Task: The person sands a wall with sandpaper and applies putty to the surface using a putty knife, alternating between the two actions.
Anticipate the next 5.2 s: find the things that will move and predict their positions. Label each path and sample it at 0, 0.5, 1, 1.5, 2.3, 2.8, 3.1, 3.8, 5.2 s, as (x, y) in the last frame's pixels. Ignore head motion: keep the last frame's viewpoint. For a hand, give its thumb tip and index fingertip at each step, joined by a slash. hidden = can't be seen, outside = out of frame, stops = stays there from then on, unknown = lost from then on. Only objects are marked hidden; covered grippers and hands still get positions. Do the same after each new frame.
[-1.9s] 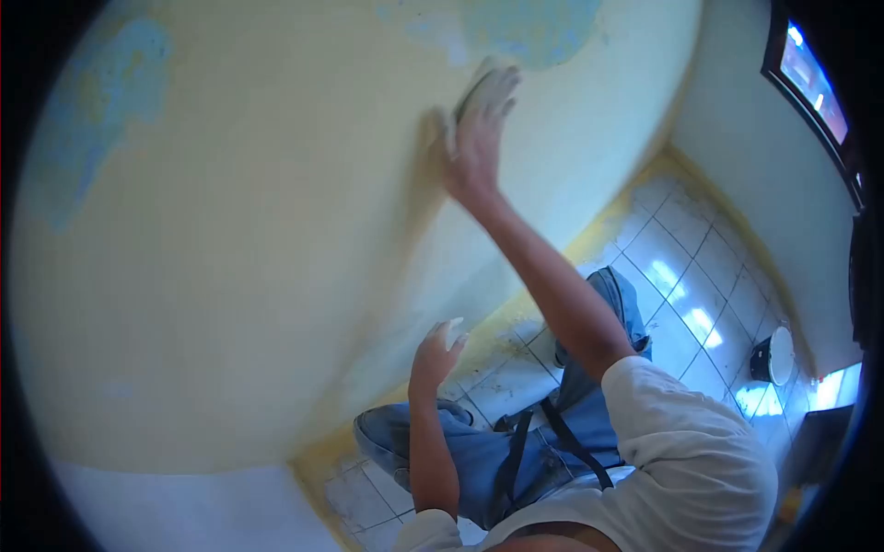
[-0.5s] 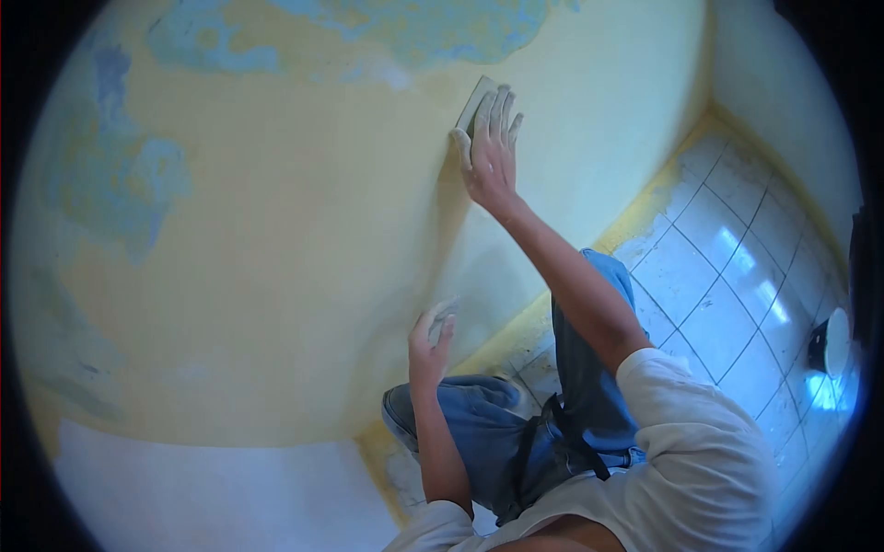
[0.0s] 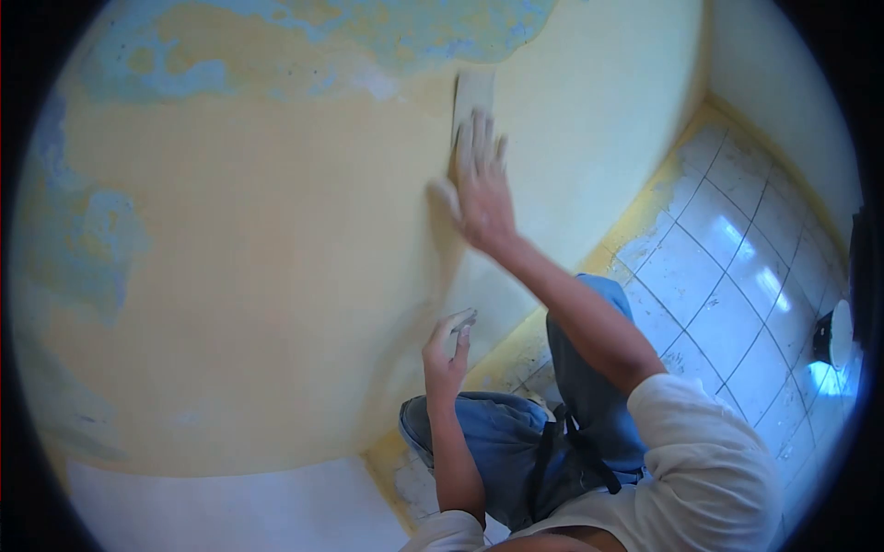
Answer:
folded grey sandpaper piece: (472, 108) (469, 138) (475, 100) (476, 115) (473, 127) (483, 131) (483, 88) (501, 130) (533, 85)
left hand: (466, 327)/(469, 314) (475, 317)/(477, 303) (482, 323)/(483, 308) (488, 316)/(488, 302) (501, 191)/(498, 132) (491, 202)/(499, 132) (497, 177)/(505, 106) (500, 199)/(509, 130) (529, 143)/(551, 87)
right hand: (428, 189)/(464, 129) (440, 202)/(465, 146) (433, 160)/(471, 96) (446, 149)/(484, 96) (553, 117)/(521, 92) (567, 121)/(546, 102) (581, 119)/(563, 99) (571, 120)/(550, 103) (609, 121)/(598, 95)

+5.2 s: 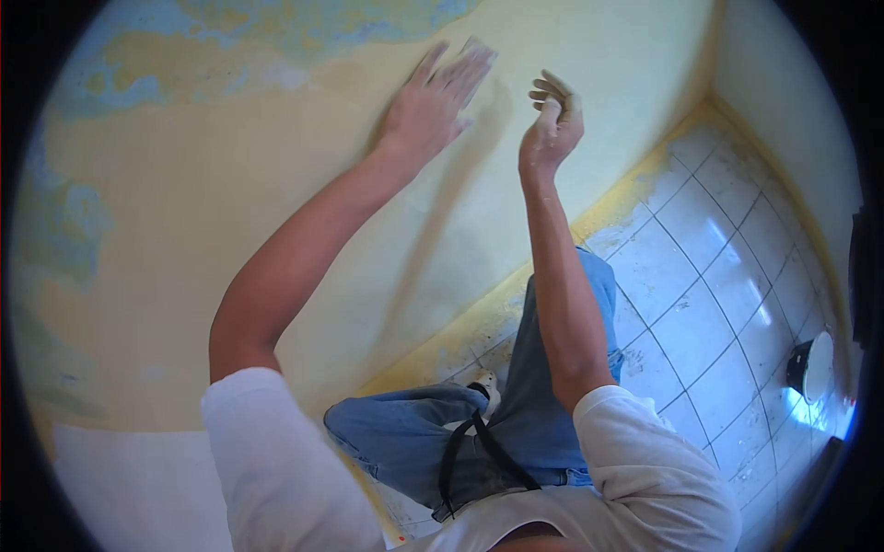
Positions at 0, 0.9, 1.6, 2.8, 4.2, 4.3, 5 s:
folded grey sandpaper piece: (471, 63) (368, 130) (346, 131) (304, 139) (366, 149) (410, 112) (384, 122)
left hand: (464, 123)/(489, 66) (377, 187)/(392, 116) (358, 193)/(363, 116) (334, 201)/(315, 123) (400, 203)/(377, 139) (439, 168)/(420, 104) (420, 173)/(396, 111)
right hand: (553, 103)/(543, 75) (529, 101)/(511, 77) (532, 99)/(516, 74) (485, 109)/(463, 90) (504, 110)/(482, 89) stops

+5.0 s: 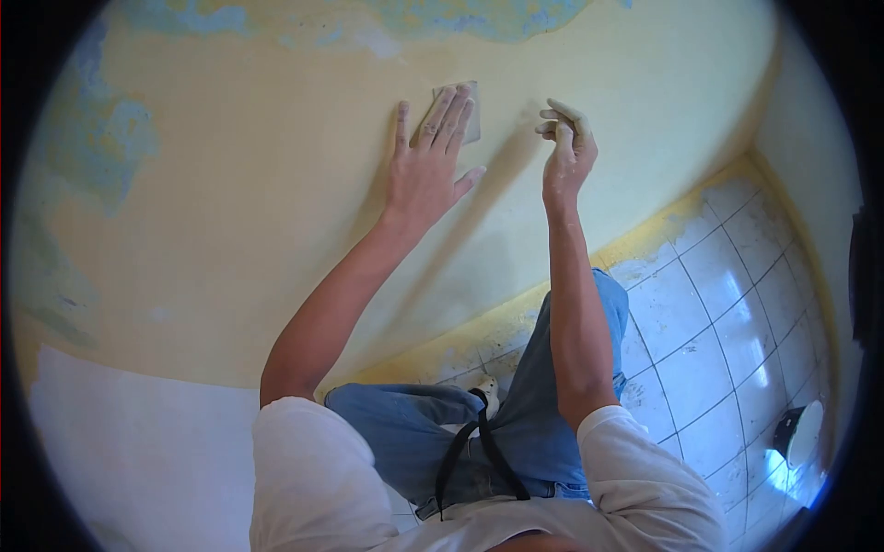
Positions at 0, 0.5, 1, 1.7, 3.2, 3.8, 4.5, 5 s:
folded grey sandpaper piece: (456, 113) (377, 157) (326, 168) (329, 152) (449, 138) (441, 138) (429, 114) (453, 128)
left hand: (480, 169)/(470, 105) (403, 206)/(381, 144) (355, 215)/(325, 155) (370, 197)/(325, 137) (493, 175)/(447, 121) (489, 175)/(433, 122) (473, 146)/(410, 96) (497, 154)/(434, 108)
right hand: (565, 127)/(550, 104) (557, 120)/(541, 102) (542, 122)/(524, 103) (539, 126)/(520, 104) (592, 119)/(576, 99) (567, 122)/(552, 101) (563, 122)/(546, 102) (560, 116)/(546, 99)

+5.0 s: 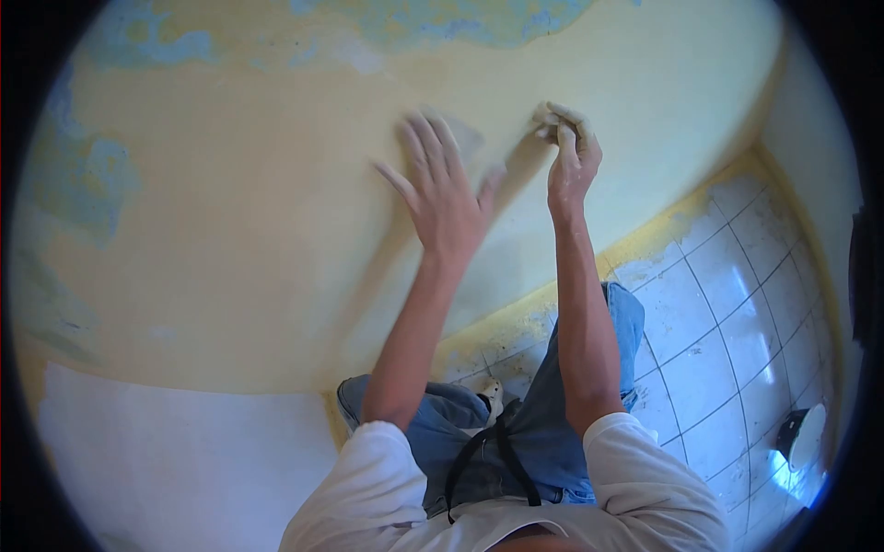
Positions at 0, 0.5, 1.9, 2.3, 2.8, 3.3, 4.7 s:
folded grey sandpaper piece: (450, 141) (458, 200) (425, 202) (424, 189) (479, 199) (561, 241) (505, 296)
left hand: (498, 167)/(430, 120) (498, 226)/(447, 186) (427, 254)/(413, 219) (381, 273)/(381, 254) (408, 277)/(408, 260) (415, 274)/(415, 257) (488, 299)/(460, 263)
right hand: (565, 124)/(549, 106) (586, 122)/(570, 100) (410, 252)/(433, 208) (398, 221)/(434, 178) (464, 218)/(486, 198) (549, 253)/(567, 242) (508, 304)/(519, 287)

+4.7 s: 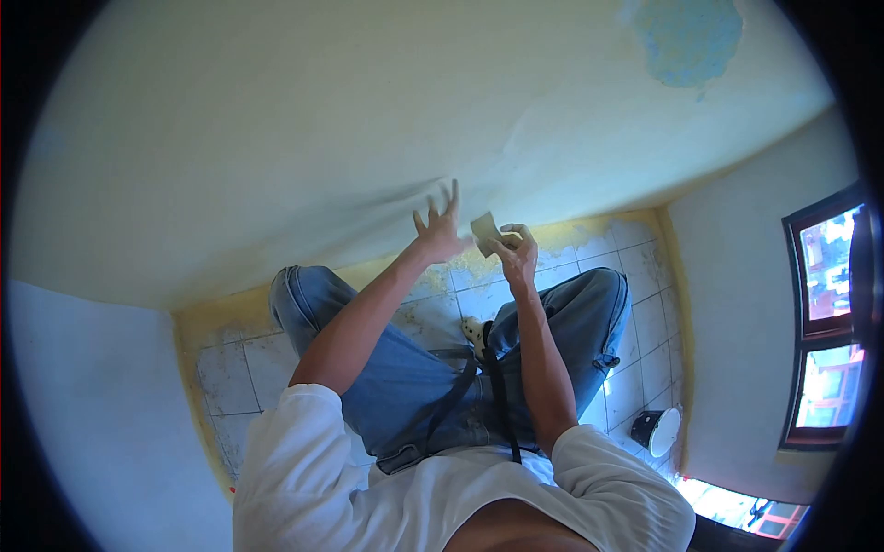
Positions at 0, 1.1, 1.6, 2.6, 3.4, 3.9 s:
folded grey sandpaper piece: (486, 233) (540, 186) (533, 146) (548, 122) (569, 114) (593, 111)
left hand: (468, 231)/(455, 186) (471, 185)/(470, 181) (449, 177)/(454, 175) (448, 185)/(449, 180) (463, 193)/(464, 190) (467, 197)/(468, 191)
right hand: (490, 241)/(501, 229) (542, 185)/(542, 182) (532, 130)/(552, 139) (541, 101)/(556, 125) (570, 100)/(578, 120) (582, 97)/(595, 118)

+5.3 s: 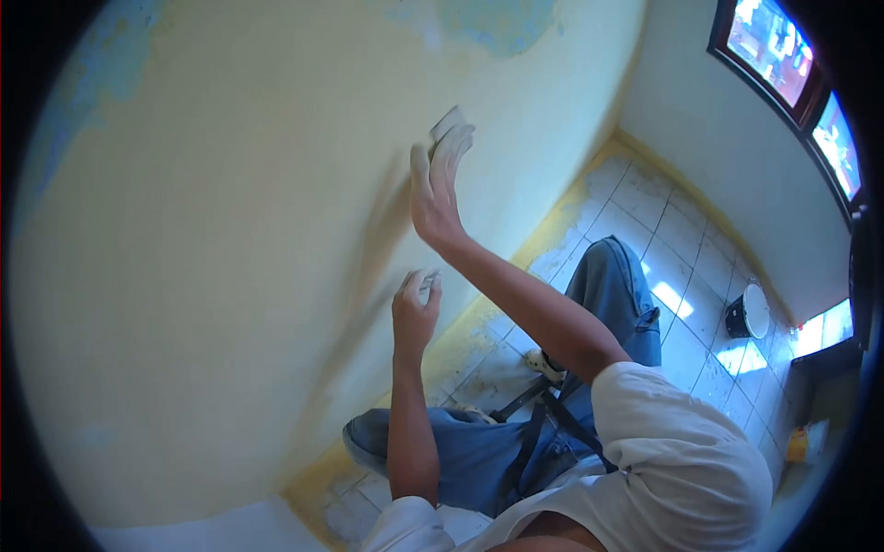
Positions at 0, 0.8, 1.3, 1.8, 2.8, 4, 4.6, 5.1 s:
folded grey sandpaper piece: (449, 128) (449, 121) (435, 113) (403, 105) (421, 126) (319, 41) (319, 18) (363, 75)
left hand: (437, 277)/(435, 269) (434, 279)/(432, 272) (450, 282)/(448, 273) (447, 294)/(444, 284) (420, 310)/(415, 299) (426, 312)/(420, 301) (420, 318)/(414, 309) (415, 321)/(409, 310)
right hand: (419, 145)/(460, 124) (420, 139)/(459, 113) (391, 154)/(436, 109) (357, 167)/(408, 104) (382, 175)/(428, 117) (287, 132)/(315, 30) (287, 104)/(321, 7) (331, 164)/(365, 83)

